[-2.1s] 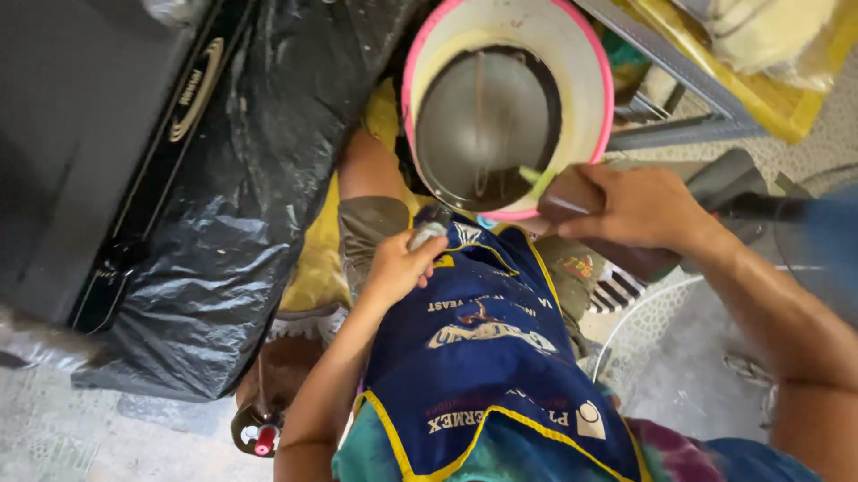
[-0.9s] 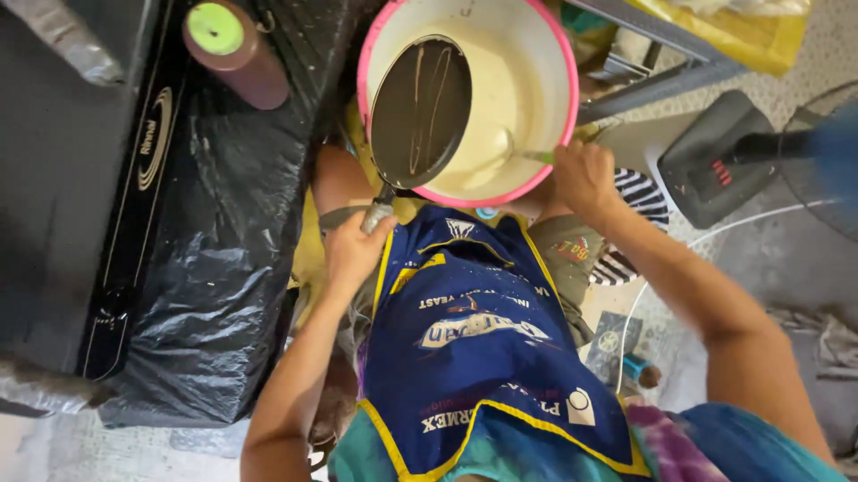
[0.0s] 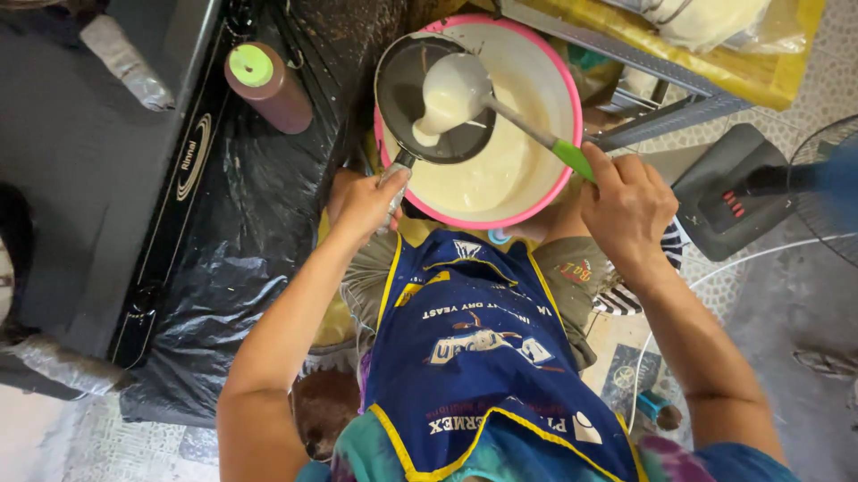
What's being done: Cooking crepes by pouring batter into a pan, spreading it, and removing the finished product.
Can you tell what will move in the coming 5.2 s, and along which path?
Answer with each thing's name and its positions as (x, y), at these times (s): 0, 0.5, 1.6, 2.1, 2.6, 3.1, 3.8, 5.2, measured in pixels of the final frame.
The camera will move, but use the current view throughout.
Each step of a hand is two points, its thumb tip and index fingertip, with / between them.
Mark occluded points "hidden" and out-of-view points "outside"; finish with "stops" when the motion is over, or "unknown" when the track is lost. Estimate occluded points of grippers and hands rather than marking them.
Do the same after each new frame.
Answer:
black frying pan with wrapped handle: (434, 99) (437, 99) (507, 130) (504, 120) (454, 128) (495, 139) (479, 131) (413, 30)
black frying pan with wrapped handle: (118, 56) (118, 56) (118, 56) (118, 56) (118, 56) (118, 56) (118, 56) outside
ladle with green handle: (509, 116) (513, 83) (561, 113) (529, 126) (575, 123) (532, 119) (558, 153) hidden
left hand: (407, 171)/(402, 195) (424, 197)/(439, 213) (463, 219)/(459, 231) (463, 219)/(460, 232) (427, 214)/(408, 229) (448, 216)/(444, 231) (418, 218)/(397, 207) (364, 163)/(376, 196)
right hand: (598, 178)/(587, 146) (600, 161)/(595, 125) (624, 201)/(629, 166) (606, 201)/(605, 170) (617, 188)/(629, 168) (574, 193)/(587, 168) (591, 204)/(598, 185) outside

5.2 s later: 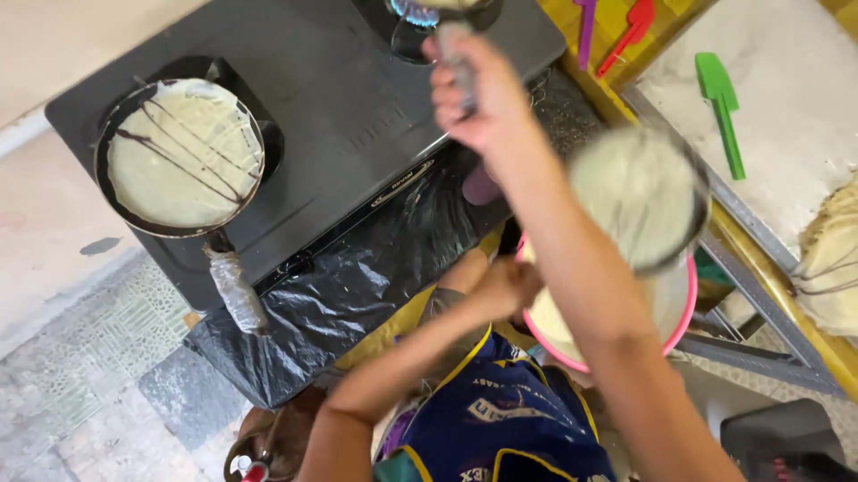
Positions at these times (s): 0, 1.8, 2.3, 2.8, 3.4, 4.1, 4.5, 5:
black frying pan with wrapped handle: (638, 201) (476, 114) stops
black frying pan with wrapped handle: (450, 8) hidden (679, 92) (365, 153) (597, 291) (568, 232) (394, 149) (577, 239)
chocolate squeeze bottle with green cap: (480, 183) (480, 183) (480, 183) (501, 152) (646, 327) (697, 317) (590, 245) (481, 172)
ladle with green handle: hidden (630, 372) (630, 372) (630, 372) (630, 372) (630, 372) (624, 367) (617, 360)
left hand: (543, 270)/(531, 297) (483, 317)/(492, 320) (680, 307)/(664, 251) (428, 316)/(414, 314) (530, 362)/(513, 371) (510, 340)/(496, 348) (438, 305)/(423, 306) (505, 329)/(476, 332)
right hand: (451, 45)/(428, 52) outside (706, 245)/(672, 251) (473, 183)/(534, 126) (626, 347)/(653, 310) (667, 305)/(707, 291) (469, 194)/(508, 153) (638, 378)/(642, 382)

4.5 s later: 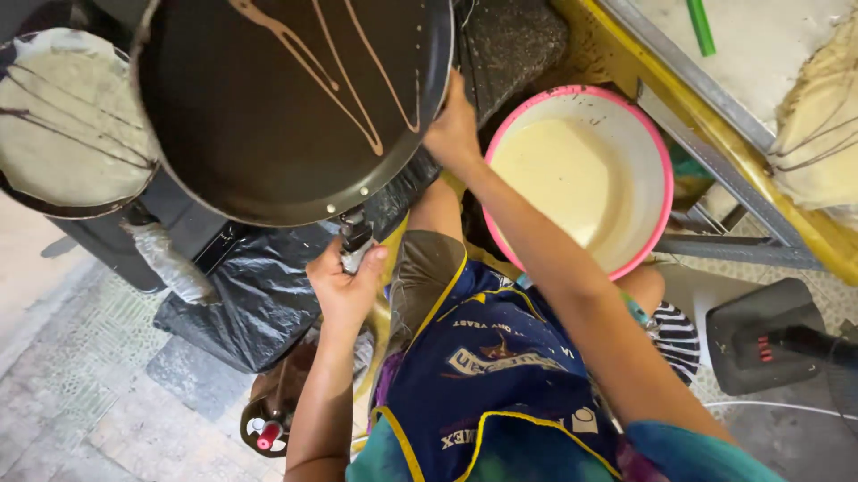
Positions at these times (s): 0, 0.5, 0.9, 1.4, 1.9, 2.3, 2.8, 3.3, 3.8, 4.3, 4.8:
black frying pan with wrapped handle: (292, 80) (529, 153) (567, 170) (582, 177) (563, 145) (598, 134) (614, 211) (629, 200) (644, 209) (626, 207) (644, 215)
chocolate squeeze bottle with green cap: (541, 156) (418, 96) stops
ladle with green handle: (602, 278) (595, 273) (662, 252) (648, 229) (675, 173) (662, 210) (663, 217) (697, 221) (695, 205) (712, 201) (724, 211)
left hand: (384, 246)/(370, 251) (471, 261)/(442, 268) (498, 239)/(462, 238) (515, 219)/(496, 235) (502, 208)/(496, 236) (539, 228)/(535, 245) (560, 243)/(535, 259) (551, 275)/(539, 289) (556, 282)/(543, 292) (545, 257)/(526, 273) (556, 250)/(529, 267)
right hand: (406, 124)/(441, 68) (619, 287)/(624, 289) (703, 297)/(708, 289) (695, 299)/(706, 272) (704, 256)/(722, 229) (706, 307)/(719, 275) (679, 292)/(697, 273) (726, 318)/(746, 286) (725, 302)/(738, 269) (724, 290)/(744, 266) (722, 305)/(743, 285)

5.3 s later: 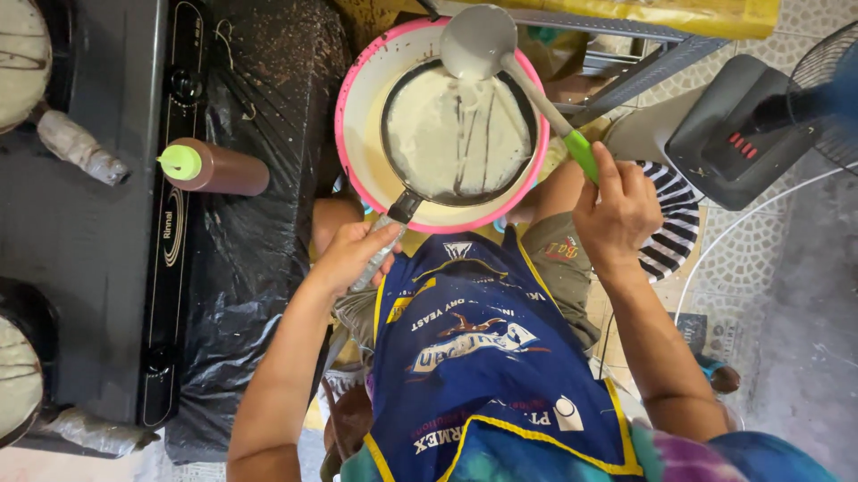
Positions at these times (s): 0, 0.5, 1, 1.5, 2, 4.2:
black frying pan with wrapped handle: (459, 133) (408, 110) (436, 134) (401, 128) (376, 147) hidden
ladle with green handle: (530, 91) (525, 160) (506, 192) (506, 199) (519, 204) (519, 204)
left hand: (399, 226)/(397, 250) (367, 236)/(353, 245) (365, 235)/(341, 220) (397, 228)/(383, 240) (237, 294)/(257, 295) (320, 285)/(331, 278)
right hand: (595, 173)/(599, 147) (572, 199)/(570, 178) (528, 216)/(526, 205) (508, 213)/(512, 179) (125, 386)/(151, 360) outside

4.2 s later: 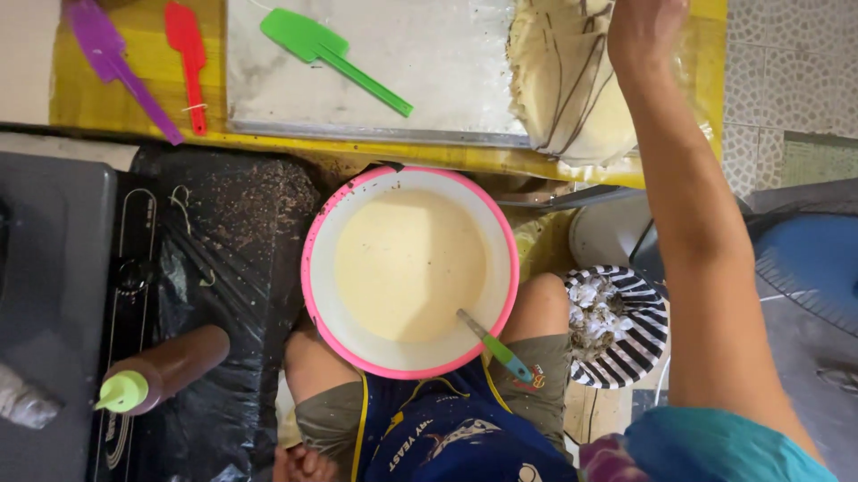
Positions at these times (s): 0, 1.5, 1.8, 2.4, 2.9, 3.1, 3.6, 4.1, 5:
black frying pan with wrapped handle: hidden (269, 392) (374, 378) (315, 376) outside outside (361, 367) (396, 334) (355, 327)
chocolate squeeze bottle with green cap: (165, 371) (347, 400) (428, 369) (406, 408) (147, 397) (147, 408) stops
ladle with green handle: (496, 347) (496, 347) (496, 347) (496, 347) (496, 347) (496, 347) (496, 347) (496, 347) (477, 342)
left hand: (291, 448)/(303, 447) outside outside outside outside outside outside (387, 481)/outside (359, 457)/outside
right hand: (644, 9)/outside (303, 450)/(309, 370) (394, 414)/(415, 351) (351, 431)/(381, 359) (149, 432)/(131, 367) (136, 456)/(117, 413) (623, 353)/(630, 353) (640, 330)/(643, 330) (499, 360)/(505, 356)

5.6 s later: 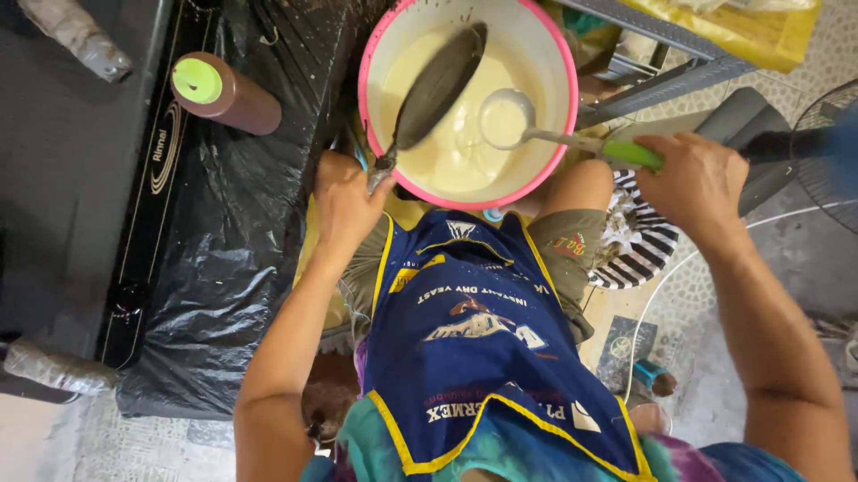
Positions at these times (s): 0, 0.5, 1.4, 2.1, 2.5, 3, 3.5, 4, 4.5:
black frying pan with wrapped handle: (75, 35) (75, 35) (75, 35) (75, 35) (75, 35) (75, 35) (75, 35) (75, 35) outside
black frying pan with wrapped handle: (440, 86) (422, 54) (489, 82) (506, 97) (493, 92) (471, 103) (457, 107) (441, 90) (438, 66)
ladle with green handle: (555, 138) (523, 78) (527, 99) (581, 83) (566, 82) (535, 159) (519, 189) (470, 188) (473, 185)
left hand: (392, 181)/(371, 194) (398, 149)/(400, 180) (453, 157)/(452, 188) (456, 203)/(451, 222) (446, 198)/(444, 218) (394, 185)/(366, 183) (389, 190)/(378, 200) (412, 190)/(395, 201) (412, 191)/(412, 217)
right hand: (647, 168)/(639, 135) (609, 141)/(601, 107) (597, 168)/(599, 135) (629, 176)/(642, 137) (617, 168)/(628, 134) (571, 196)/(575, 184) (543, 202)/(543, 190) (484, 175)/(504, 174) (3, 36)/(80, 41)

